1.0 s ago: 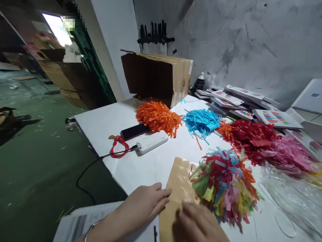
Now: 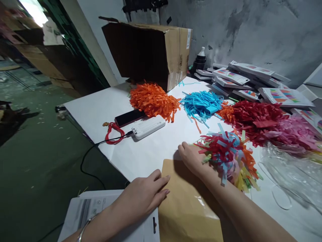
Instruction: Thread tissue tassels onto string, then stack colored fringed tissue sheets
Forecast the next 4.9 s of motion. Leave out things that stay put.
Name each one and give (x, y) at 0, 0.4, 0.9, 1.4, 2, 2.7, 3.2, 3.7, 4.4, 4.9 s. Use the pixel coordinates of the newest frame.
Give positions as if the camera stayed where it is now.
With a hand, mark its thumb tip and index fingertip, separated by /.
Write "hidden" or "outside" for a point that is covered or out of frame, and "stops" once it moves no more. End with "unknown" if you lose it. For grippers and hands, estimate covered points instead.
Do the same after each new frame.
tan sticker backing sheet: (187, 205) (182, 202) (183, 205) (198, 206) (200, 227) (201, 232) (202, 232) (203, 233) (191, 210) (175, 166)
white tassel garland package: (106, 216) (106, 213) (108, 222) (133, 220) (126, 223) (131, 225) (134, 222) (137, 226) outside (127, 233)
clear sealing sticker: (200, 200) (200, 200) (200, 200) (212, 189) (215, 216) (218, 220) (218, 222) (222, 224) hidden hidden
left hand: (164, 190)/(169, 184) (161, 186)/(167, 178) (163, 185)/(167, 176) (183, 210)/(193, 178) (191, 211)/(196, 205) (194, 213)/(197, 215) (199, 217)/(203, 218) (199, 216)/(206, 217) (171, 183)/(177, 177) (121, 149)/(132, 144)
right hand: (183, 153)/(182, 153) (192, 172)/(186, 167) (201, 198)/(204, 187) (217, 212)/(201, 190) (218, 206)/(216, 199) (217, 211)/(215, 216) (215, 212)/(210, 216) (221, 210)/(212, 213) (213, 191)/(230, 157) (183, 158)/(210, 121)

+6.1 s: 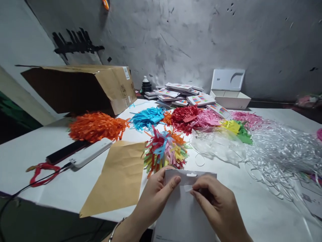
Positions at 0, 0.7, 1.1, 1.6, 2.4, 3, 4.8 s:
clear sealing sticker: (189, 189) (194, 193) (192, 192) (190, 190) (190, 189) (191, 189) hidden
left hand: (181, 176)/(180, 177) (182, 170)/(180, 173) (183, 172)/(182, 175) (183, 172)/(182, 175) (182, 171)/(181, 176) (184, 174)/(183, 176) (150, 170)/(158, 155)
right hand: (195, 191)/(195, 194) (205, 197)/(200, 200) (196, 192)/(197, 197) (195, 191)/(196, 196) (203, 203)/(201, 207) (197, 191)/(196, 195) unknown

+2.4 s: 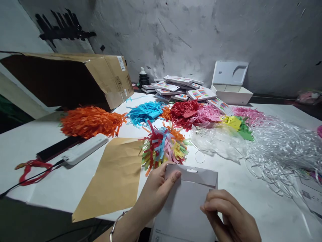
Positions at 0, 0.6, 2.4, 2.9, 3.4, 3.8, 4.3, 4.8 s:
tan sticker backing sheet: (112, 178) (112, 178) (112, 178) (107, 175) (107, 165) stops
white tassel garland package: (185, 210) (184, 214) hidden hidden (210, 170) stops
multicolored tissue tassel bundle: (164, 146) (164, 146) (164, 146) (164, 146) (165, 156) (166, 168) (223, 188) (272, 206)
left hand: (183, 170)/(181, 175) (185, 174)/(183, 175) (147, 170)/(156, 153) (115, 155)/(119, 149) (160, 166)/(164, 157) (153, 163)/(162, 144) (241, 199)/(246, 194) (248, 204)/(246, 202)
right hand: (205, 204)/(203, 210) (198, 191)/(197, 195) unknown

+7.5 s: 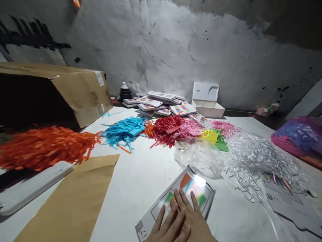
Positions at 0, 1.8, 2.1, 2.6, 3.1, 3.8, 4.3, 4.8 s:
white tassel garland package: (179, 207) outside outside outside outside outside outside outside
left hand: (178, 233)/(192, 226) (138, 235)/(137, 206) (148, 226)/(152, 201) (157, 213)/(159, 214) (160, 205)/(160, 191) (161, 209)/(159, 211) (160, 227)/(160, 231) (167, 232)/outside
right hand: (174, 224)/(168, 198) (192, 241)/(198, 217) (200, 230)/(206, 211) (207, 232)/(204, 214) (203, 215)/(200, 202) (199, 215)/(196, 208) (200, 229)/(196, 223) (195, 235)/(197, 240)

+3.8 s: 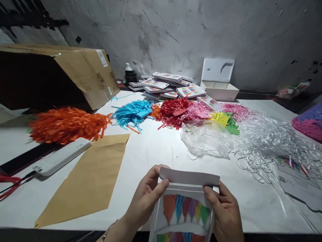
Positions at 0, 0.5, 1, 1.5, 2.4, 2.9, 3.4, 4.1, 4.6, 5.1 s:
tan sticker backing sheet: (88, 179) (88, 179) (88, 179) (88, 179) (88, 179) (88, 179) (88, 179) (88, 179) (88, 179) (105, 169)
white tassel garland package: (184, 214) (181, 221) (181, 225) (182, 227) (180, 230) (178, 234) (198, 238) (183, 240) outside (6, 240)
left hand: (167, 179)/(166, 181) (166, 193)/(166, 197) (173, 198)/(172, 207) (174, 207)/(177, 199) (182, 219)/(181, 188) (184, 223)/(179, 186) (187, 226)/(188, 228) (166, 222)/(179, 216) (94, 202)/(107, 205) (52, 169)/(62, 172)
right hand: (205, 187)/(201, 181) (205, 199)/(201, 194) (200, 203)/(202, 207) (209, 212)/(199, 199) (191, 220)/(175, 207) unknown

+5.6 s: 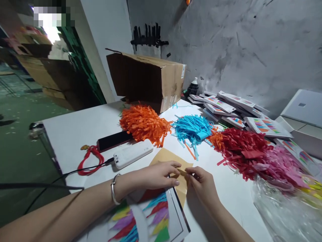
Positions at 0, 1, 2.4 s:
tan sticker backing sheet: (171, 169) (172, 169) outside
white tassel garland package: (141, 218) (142, 221) outside
left hand: (180, 186)/(181, 183) (180, 186)/(186, 177) outside
right hand: (188, 173)/(184, 171) (191, 175)/(186, 180) unknown

